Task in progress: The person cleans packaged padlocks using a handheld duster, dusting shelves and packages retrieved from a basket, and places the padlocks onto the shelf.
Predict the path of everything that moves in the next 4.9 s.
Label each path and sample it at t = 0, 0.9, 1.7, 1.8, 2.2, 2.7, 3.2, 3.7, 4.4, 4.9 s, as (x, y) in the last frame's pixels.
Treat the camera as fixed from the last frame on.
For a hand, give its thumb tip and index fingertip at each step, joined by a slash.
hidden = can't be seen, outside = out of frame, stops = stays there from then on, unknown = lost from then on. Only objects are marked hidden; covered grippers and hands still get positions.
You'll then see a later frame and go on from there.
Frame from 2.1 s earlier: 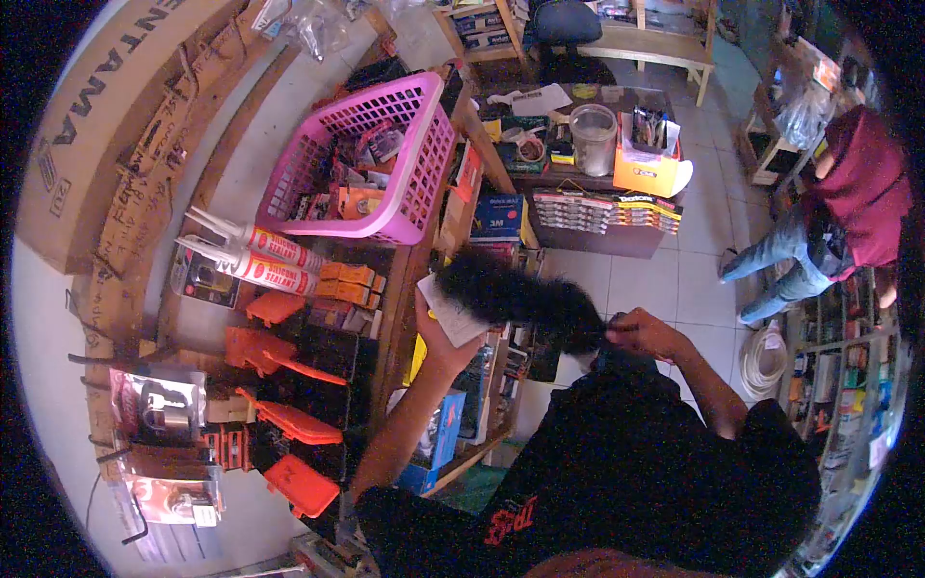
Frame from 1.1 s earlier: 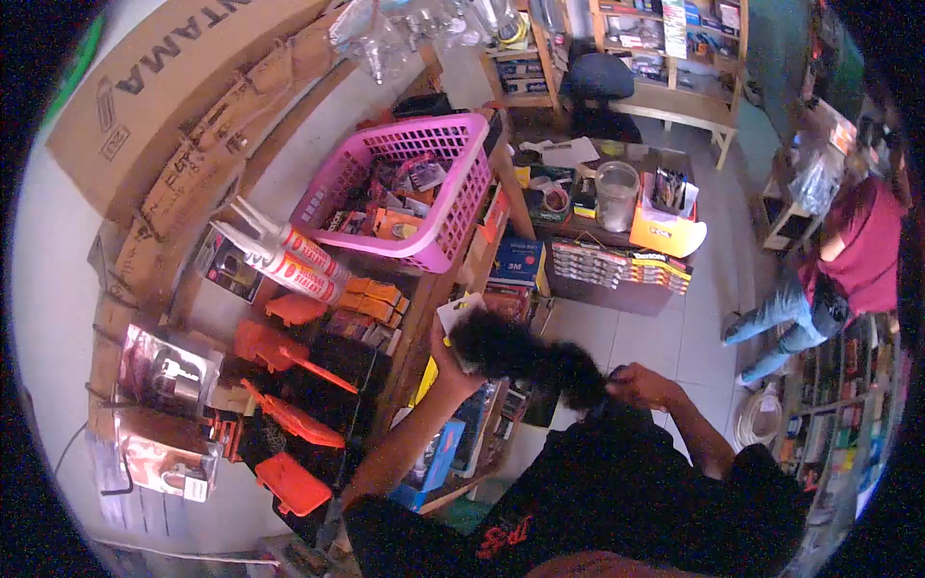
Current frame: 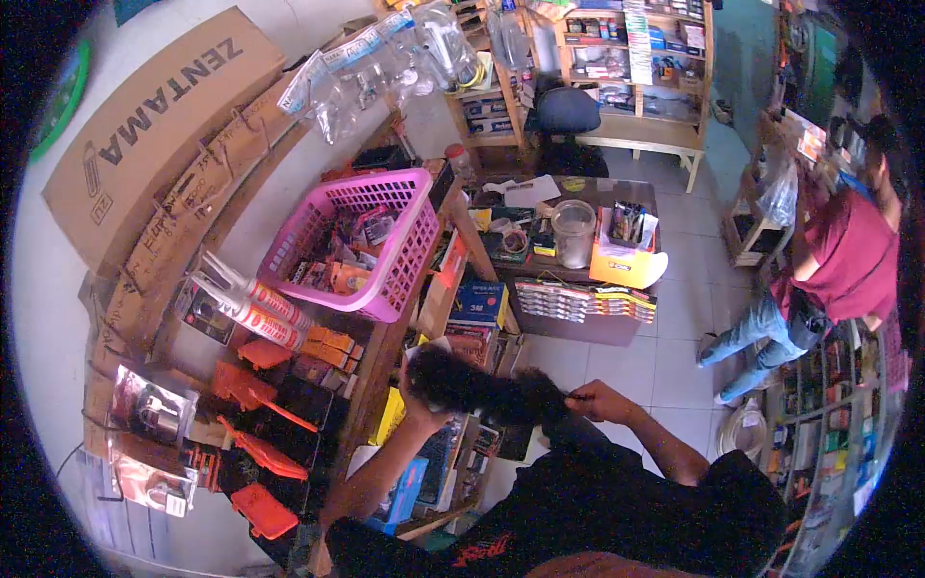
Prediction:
black feather duster with pink handle: (494, 393) (443, 423) (494, 467) (491, 469) (436, 512) (415, 562) (391, 506) (402, 459) (294, 256) (304, 262)
red HONA padlock package: (416, 361) (408, 465) (447, 521) (438, 526) outside outside outside (363, 536) (387, 493) (173, 471)
left hand: (409, 354)/(449, 340) (394, 471)/(386, 448) (444, 539)/(407, 514) (437, 546)/(401, 518) outside outside outside (343, 564)/(329, 521) (367, 511)/(363, 483) (204, 495)/(153, 499)
right hand: (568, 404)/(584, 415) (511, 389)/(527, 383) (508, 387)/(522, 370) (506, 391)/(518, 379) (487, 437)/(495, 431) (475, 496)/(480, 492) (464, 464)/(470, 460) (463, 382)/(459, 384) (341, 315)/(315, 286) (188, 476)/(167, 444)

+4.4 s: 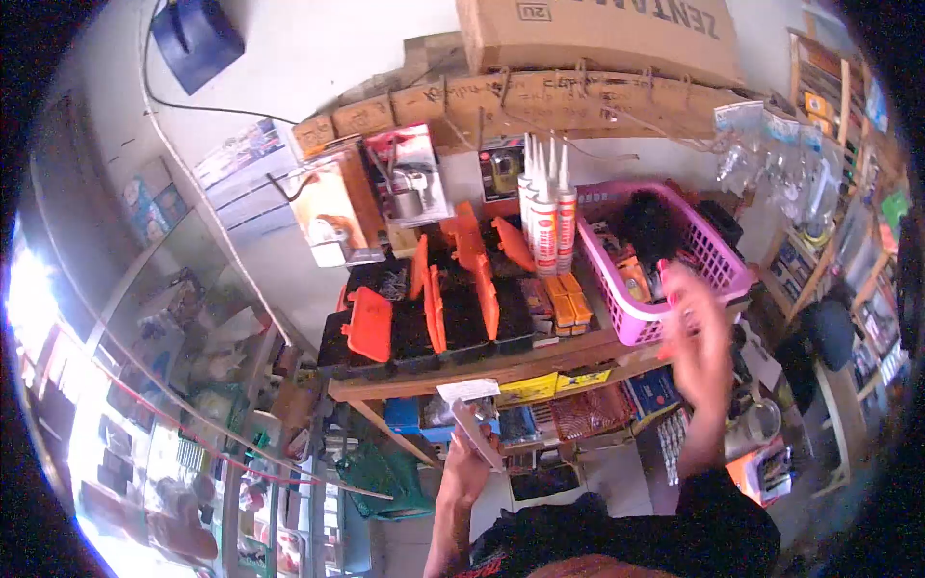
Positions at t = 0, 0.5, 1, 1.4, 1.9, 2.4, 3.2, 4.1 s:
red HONA padlock package: (477, 435) (408, 270) (380, 231) (388, 247) (399, 249) (401, 244) (405, 203) (408, 181)
left hand: (451, 428)/(471, 407) (416, 313)/(345, 249) (378, 245)/(318, 192) (387, 249)/(357, 200) (401, 264)/(374, 206) (402, 259)/(376, 203) (400, 213)/(381, 171) (421, 210)/(400, 182)
right hand: (660, 328)/(665, 286) (431, 290)/(436, 239) (400, 216)/(401, 195) (404, 227)/(403, 175) (417, 256)/(415, 192) (418, 255)/(415, 190) (415, 210)/(414, 166) (428, 199)/(430, 155)

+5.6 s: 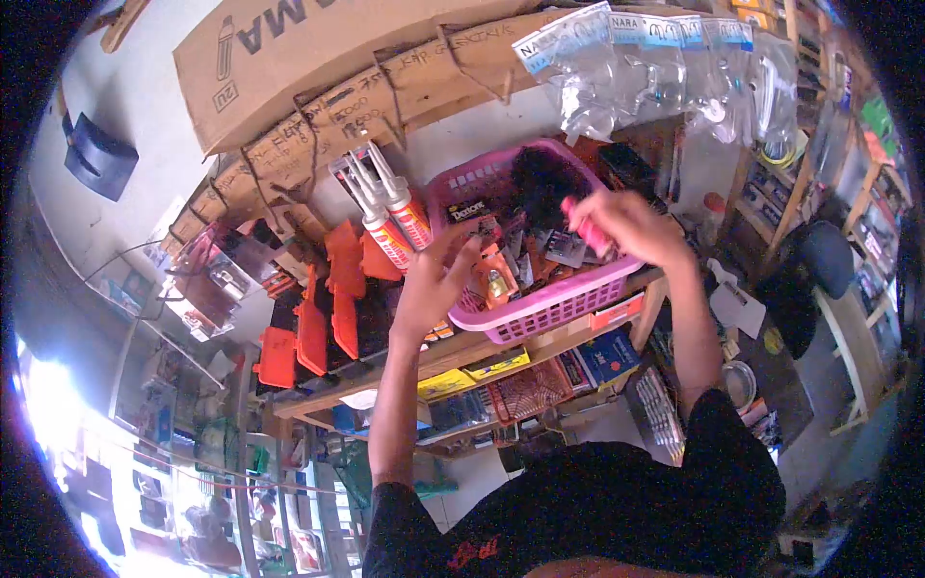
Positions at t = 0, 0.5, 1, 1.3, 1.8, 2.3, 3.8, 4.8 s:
black feather duster with pink handle: (552, 188) (588, 174) (601, 174) (601, 178) (588, 194) (558, 284) (460, 382) (374, 449)
padlock package with white card back: hidden hidden hidden (567, 254) (574, 225) (582, 186) (395, 278) hidden
left hand: (473, 246)/(473, 229) (536, 221)/(523, 211) (578, 263)/(562, 217) (578, 260)/(567, 219) (567, 222)/(557, 199) (557, 170)/(588, 177) (382, 312)/(413, 279) (281, 438)/(288, 412)
right hand: (594, 204)/(584, 230) (662, 188)/(627, 188) (651, 195)/(626, 195) (650, 196)/(626, 196) (697, 321)/(665, 271) (621, 408)/(619, 408) (536, 471)/(534, 462) (445, 483)/(455, 493)

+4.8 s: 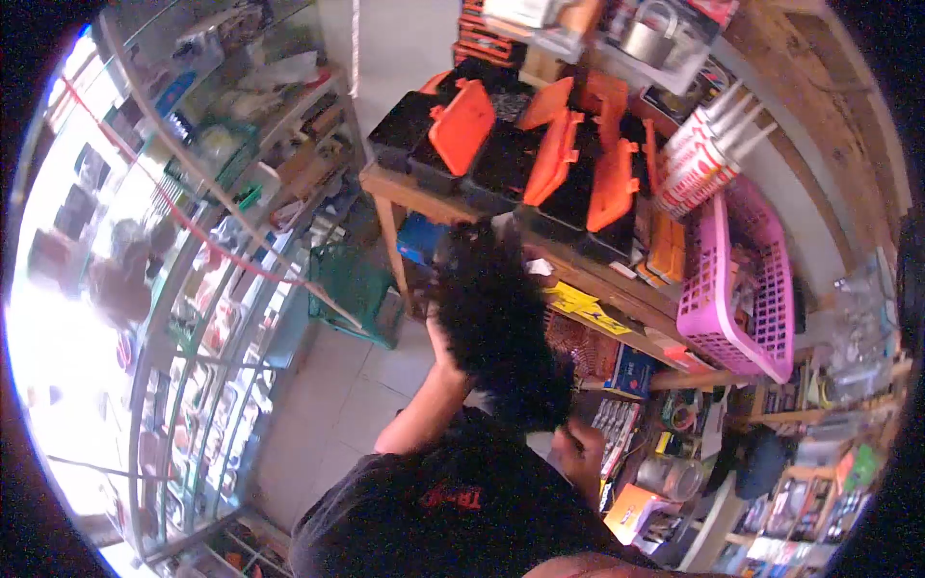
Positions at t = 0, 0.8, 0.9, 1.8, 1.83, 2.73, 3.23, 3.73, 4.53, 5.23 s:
black feather duster with pink handle: (503, 332) (532, 298) (497, 313) (524, 300) (526, 312) (491, 330) (484, 327) (492, 287) (447, 327) (443, 308)
padlock package with white card back: hidden (454, 262) hidden hidden hidden hidden hidden hidden hidden (501, 305)
left hand: (449, 259)/(489, 228) (452, 264)/(490, 237) (442, 274)/(483, 247) (448, 284)/(496, 261) (445, 282)/(496, 257) (429, 302)/(469, 275) (393, 292)/(444, 252) (438, 294)/(444, 270) (390, 285)/(447, 264) (474, 327)/(508, 321)
right hand: (565, 426)/(566, 442) (550, 415)/(558, 433) (547, 418)/(556, 435) (527, 405)/(524, 414) (525, 408)/(521, 416) (517, 420)/(512, 414) (525, 415)/(510, 419) (526, 419)/(522, 414) (500, 441)/(502, 419) (517, 437)/(521, 419)

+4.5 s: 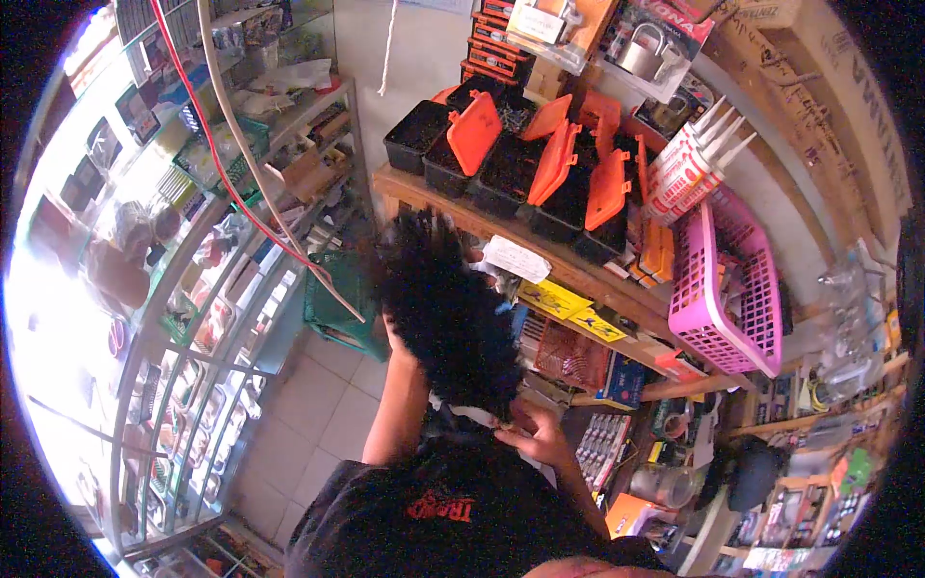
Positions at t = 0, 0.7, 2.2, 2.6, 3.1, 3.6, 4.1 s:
black feather duster with pink handle: (451, 321) (450, 298) (513, 363) (478, 360) (475, 349) (486, 297) (428, 323)
padlock package with white card back: hidden (512, 282) (535, 269) (492, 273) (430, 282) (424, 296) hidden
left hand: (408, 264)/(460, 249) (487, 302)/(517, 298) (512, 267)/(551, 264) (464, 267)/(515, 261) (399, 276)/(449, 262) (448, 320)/(459, 296) (337, 300)/(381, 270)
right hand: (501, 434)/(503, 412) (520, 425)/(523, 408) (531, 454)/(524, 464) (505, 436)/(500, 449) (498, 429)/(502, 445) (520, 416)/(513, 431) (491, 419)/(481, 436)

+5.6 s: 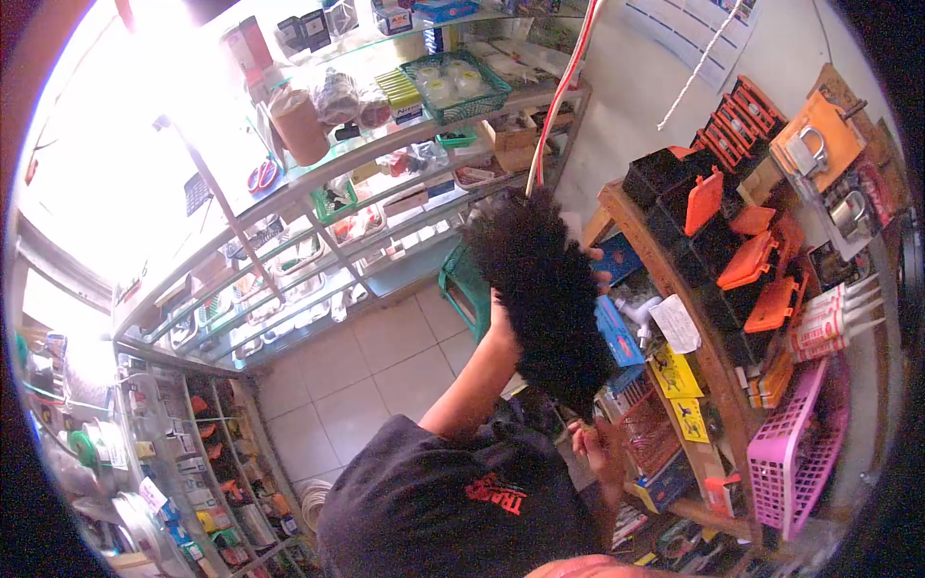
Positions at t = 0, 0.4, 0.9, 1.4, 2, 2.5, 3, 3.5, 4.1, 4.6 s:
black feather duster with pink handle: (546, 306) (563, 283) (550, 296) (614, 338) (628, 366) (613, 353) (630, 329) (635, 327) (628, 420) (608, 466)
left hand: (536, 258)/(583, 241) (516, 255)/(565, 239) (530, 249)/(563, 232) (612, 273)/(649, 273) (663, 285)/(691, 292) (620, 241)/(660, 234) (627, 260)/(654, 261) (633, 270)/(661, 272) (692, 360)/(719, 366) (635, 451)/(658, 446)
right hand: (591, 429)/(581, 441) (593, 416)/(577, 431) (591, 410)/(572, 425) (618, 446)/(600, 463) (619, 462)/(597, 469) (620, 458)/(600, 469) (622, 440)/(605, 459) (622, 447)/(598, 463) (582, 523)/(567, 525) (565, 570)/(529, 570)

